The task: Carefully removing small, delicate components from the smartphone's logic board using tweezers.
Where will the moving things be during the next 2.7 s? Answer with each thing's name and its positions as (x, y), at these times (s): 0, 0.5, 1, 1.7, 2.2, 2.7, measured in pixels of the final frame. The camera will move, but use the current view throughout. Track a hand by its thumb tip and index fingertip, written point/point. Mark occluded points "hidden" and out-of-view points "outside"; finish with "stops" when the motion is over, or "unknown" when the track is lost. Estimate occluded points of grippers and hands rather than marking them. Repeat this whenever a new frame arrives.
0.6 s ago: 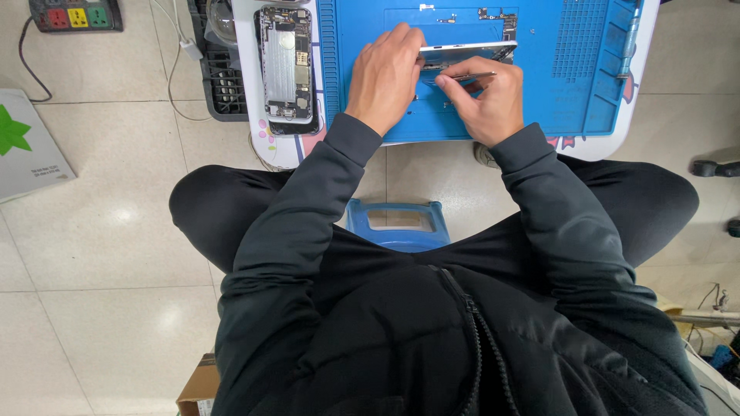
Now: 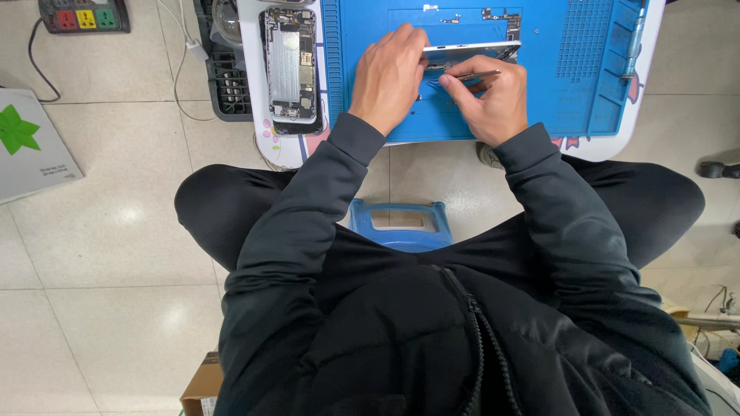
metal tweezers: (473, 75) (479, 72) (669, 4) (621, 9) (618, 7) (625, 35)
right hand: (444, 76)/(444, 73) (447, 74)/(447, 73) outside outside outside (595, 15)/(587, 21)

